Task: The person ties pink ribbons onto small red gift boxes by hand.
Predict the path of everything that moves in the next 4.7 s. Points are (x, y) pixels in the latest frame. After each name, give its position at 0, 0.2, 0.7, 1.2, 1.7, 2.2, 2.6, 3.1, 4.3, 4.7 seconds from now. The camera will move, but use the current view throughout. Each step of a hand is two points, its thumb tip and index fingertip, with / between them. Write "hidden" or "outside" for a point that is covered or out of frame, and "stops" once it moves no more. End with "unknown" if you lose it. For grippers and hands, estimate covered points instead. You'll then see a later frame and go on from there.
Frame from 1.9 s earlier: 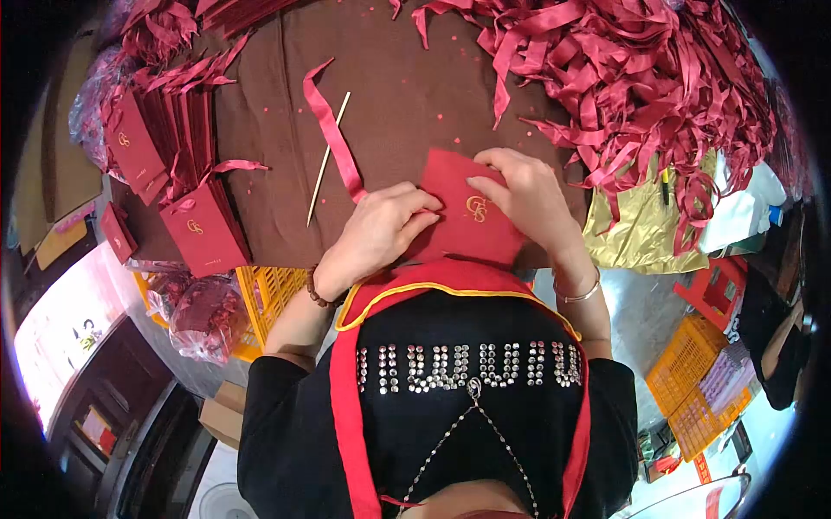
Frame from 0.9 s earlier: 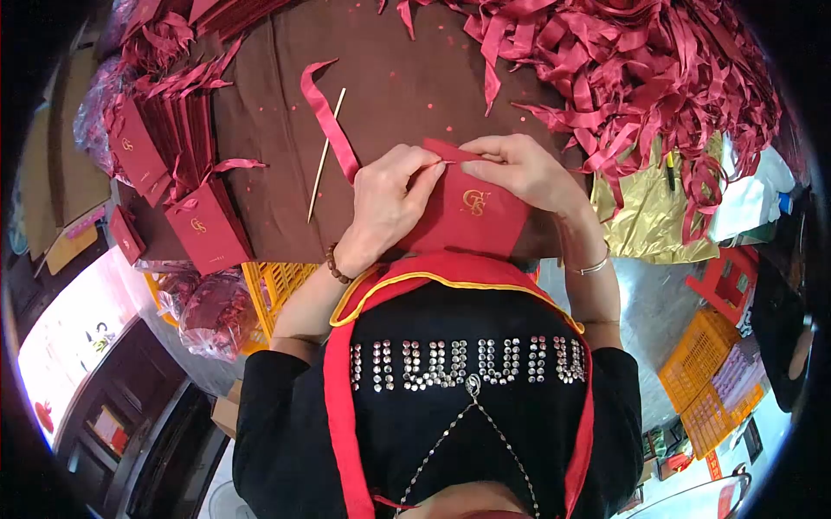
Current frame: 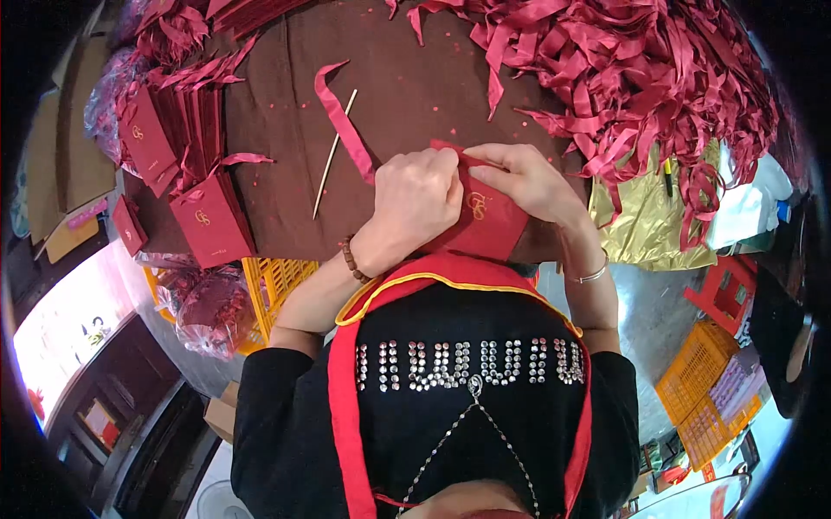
red paper gift bag with gold logo: (478, 213) (480, 212) (476, 211) (460, 218) (456, 222) (451, 222) (464, 210) (470, 208) (486, 222) (489, 226)
pink satin ribbon: (349, 136) (351, 138) (347, 137) (392, 185) (387, 188) (389, 190) (416, 172) (380, 156) (415, 169) (413, 171)
left hand: (453, 175)/(444, 176) (455, 180)/(447, 182) (456, 174)/(442, 176) (446, 156)/(449, 158) (444, 180)/(456, 184) (458, 104)/(458, 113) (397, 183)/(416, 141) (286, 203)/(304, 170) (488, 199)/(487, 190) (499, 194)/(489, 191)
right hand: (476, 174)/(467, 158) (479, 177)/(467, 157) (476, 176)/(460, 157) (468, 186)/(461, 171) (467, 198)/(457, 180) (465, 204)/(447, 186) (473, 178)/(462, 157) (519, 147)/(507, 132) (522, 198)/(525, 182) (520, 201)/(519, 190)

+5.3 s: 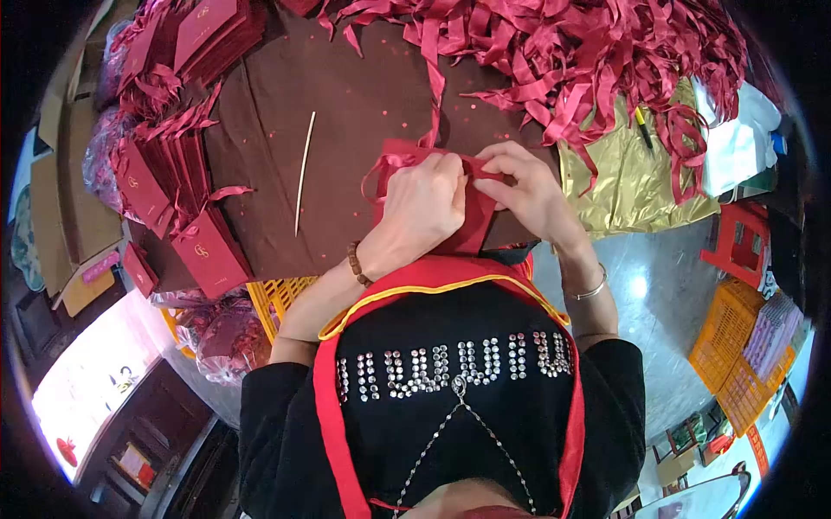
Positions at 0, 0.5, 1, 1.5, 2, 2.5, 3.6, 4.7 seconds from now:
red paper gift bag with gold logo: (467, 218) (463, 217) (427, 229) (416, 223) (417, 220) (411, 220) (431, 220) (442, 216)
pink satin ribbon: (373, 175) (365, 176) (433, 207) (397, 224) (402, 217) (448, 190) (474, 136) (459, 141)
left hand: (461, 179)/(451, 177) (458, 191)/(455, 186) (439, 177)/(435, 175) (451, 179)/(431, 182) (442, 185)/(428, 185) (477, 82)/(476, 95) (426, 183)/(420, 171) (418, 190)/(419, 176)
right hand: (482, 186)/(480, 179) (481, 189)/(480, 180) (469, 204)/(469, 189) (467, 199)/(474, 182) (464, 202)/(465, 188) (457, 208)/(458, 198) (459, 188)/(456, 177) (453, 185)/(452, 175)

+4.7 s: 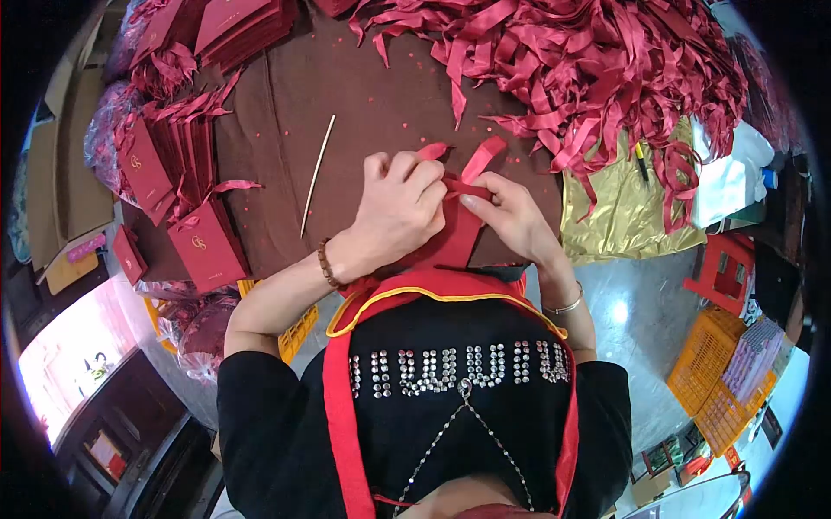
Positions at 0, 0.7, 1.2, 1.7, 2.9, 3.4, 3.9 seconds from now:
red paper gift bag with gold logo: (452, 231) (413, 203) (392, 177) (434, 188) (432, 218) (422, 218) (422, 219)
pink satin ribbon: (478, 161) (430, 172) (441, 149) (382, 99) (386, 122) stops
pink satin ribbon: hidden hidden hidden hidden (377, 75) (261, 154) (301, 184)
left hand: (434, 204)/(437, 191) (399, 92)/(399, 108) (352, 150)/(398, 145) (391, 176)/(391, 146) (344, 111)/(347, 96) (244, 177)/(242, 143) (382, 209)/(381, 196)
right hand: (467, 202)/(465, 193) (462, 219)/(459, 200) (458, 194)/(462, 168) (522, 154)/(491, 139) (474, 198)/(484, 165) (452, 164)/(444, 150) (424, 182)/(426, 166)

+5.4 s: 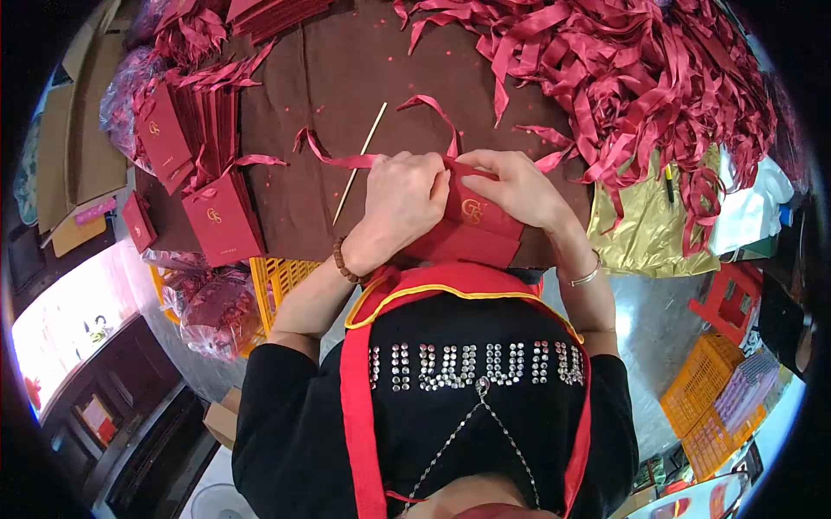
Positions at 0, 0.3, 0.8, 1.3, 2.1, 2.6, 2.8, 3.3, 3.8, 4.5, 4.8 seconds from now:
red paper gift bag with gold logo: (467, 221) (472, 223) (470, 222) (457, 229) (440, 231) (457, 220) (462, 215) (463, 217) (472, 223) (476, 225) (480, 224)
pink satin ribbon: (439, 109) (439, 109) (442, 108) (441, 111) (431, 158) (463, 136) stops
pink satin ribbon: (345, 161) (348, 163) (346, 162) (419, 191) (376, 196) (431, 181) (389, 194) (379, 187) (423, 180) (404, 173) (406, 171)
left hand: (445, 174)/(432, 181) (446, 181)/(442, 182) (447, 180)/(440, 181) (436, 148)/(432, 147) (456, 149)/(449, 158) (411, 176)/(423, 121) (329, 225)/(358, 171) (310, 210)/(326, 205) (464, 212)/(471, 214) (474, 193)/(471, 188) (482, 195)/(472, 194)
right hand: (471, 180)/(461, 162) (471, 181)/(459, 163) (469, 182)/(459, 164) (463, 192)/(462, 173) (448, 215)/(435, 196) (463, 188)/(453, 164) (467, 180)/(458, 156) (529, 161)/(523, 146) (510, 198)/(509, 174) (504, 186)/(501, 181) (505, 190)/(503, 182)

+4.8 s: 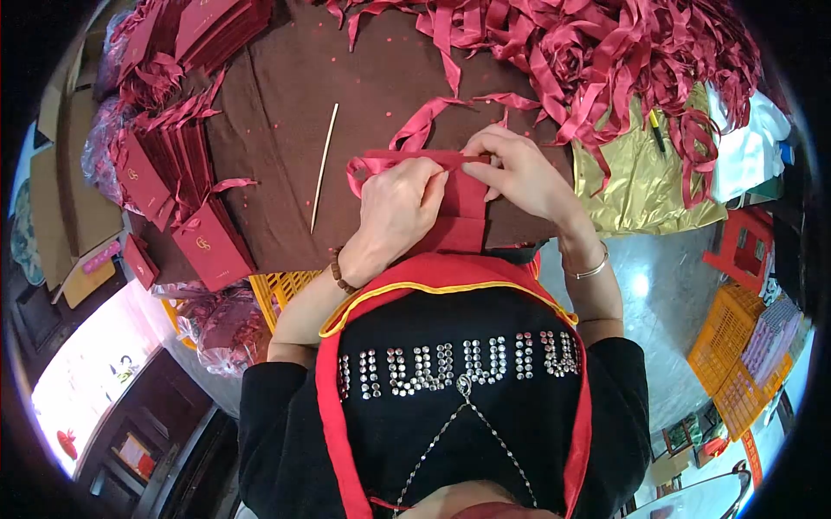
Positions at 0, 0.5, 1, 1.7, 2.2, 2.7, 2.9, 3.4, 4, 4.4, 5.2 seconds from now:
red paper gift bag with gold logo: (452, 208) (464, 212) (431, 225) (420, 227) (404, 231) (411, 214) (413, 213) (432, 222) (409, 217) (399, 227) (380, 185)
pink satin ribbon: (421, 121) (423, 121) (412, 117) (423, 112) (380, 158) (412, 119) (422, 111) (401, 115) (394, 115) (387, 125) (386, 96)
pink satin ribbon: (361, 169) (370, 173) (443, 195) (407, 208) (429, 215) (414, 193) (411, 183) (429, 186) (404, 205) (397, 219) (388, 147)
left hand: (444, 177)/(434, 178) (455, 180)/(445, 182) (437, 147)/(425, 147) (445, 177)/(440, 179) (480, 63)/(486, 77) (405, 141)/(379, 135) (402, 145)/(391, 139) (419, 209)/(413, 202) (373, 166)/(374, 159) (383, 155)/(379, 161) (347, 198)/(354, 158)
right hand: (469, 168)/(467, 159) (473, 177)/(469, 168) (463, 195)/(462, 171) (455, 204)/(465, 182) (453, 212)/(449, 198) (462, 194)/(461, 184) (458, 184)/(454, 177) (454, 185)/(448, 178) (454, 194)/(453, 175) (445, 212)/(444, 195) (440, 155)/(448, 107)

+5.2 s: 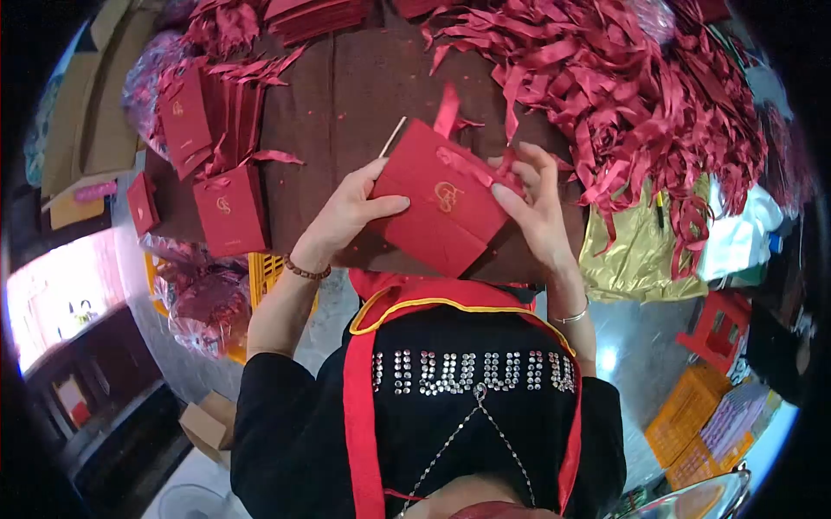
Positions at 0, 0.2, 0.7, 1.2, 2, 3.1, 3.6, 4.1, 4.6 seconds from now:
red paper gift bag with gold logo: (441, 197) (404, 187) (227, 210) (215, 209) stops
pink satin ribbon: (465, 166) (420, 143) (204, 182) (207, 167) stops
stack of flat red gift bags: (316, 16) (316, 16) (316, 16) (316, 16) outside (301, 2) (423, 50) (436, 54) (436, 54)
red paper gift bag with gold logo: hidden hidden hidden hidden hidden hidden hidden (415, 35) (508, 217)
left hand: (409, 200)/(419, 168) (365, 198)/(373, 165) (210, 233)/(199, 205) (253, 201)/(226, 186) outside/(283, 10) (270, 19)/(241, 8) (390, 58)/(375, 34) (364, 47)/(355, 44) (494, 164)/(493, 135)
right hand: (498, 187)/(512, 150) (493, 170)/(499, 139) (470, 183)/(465, 171) (471, 190)/(468, 179) (485, 191)/(481, 183) (485, 189)/(479, 183) (486, 187)/(480, 181) (499, 189)/(493, 177) (531, 207)/(542, 183)

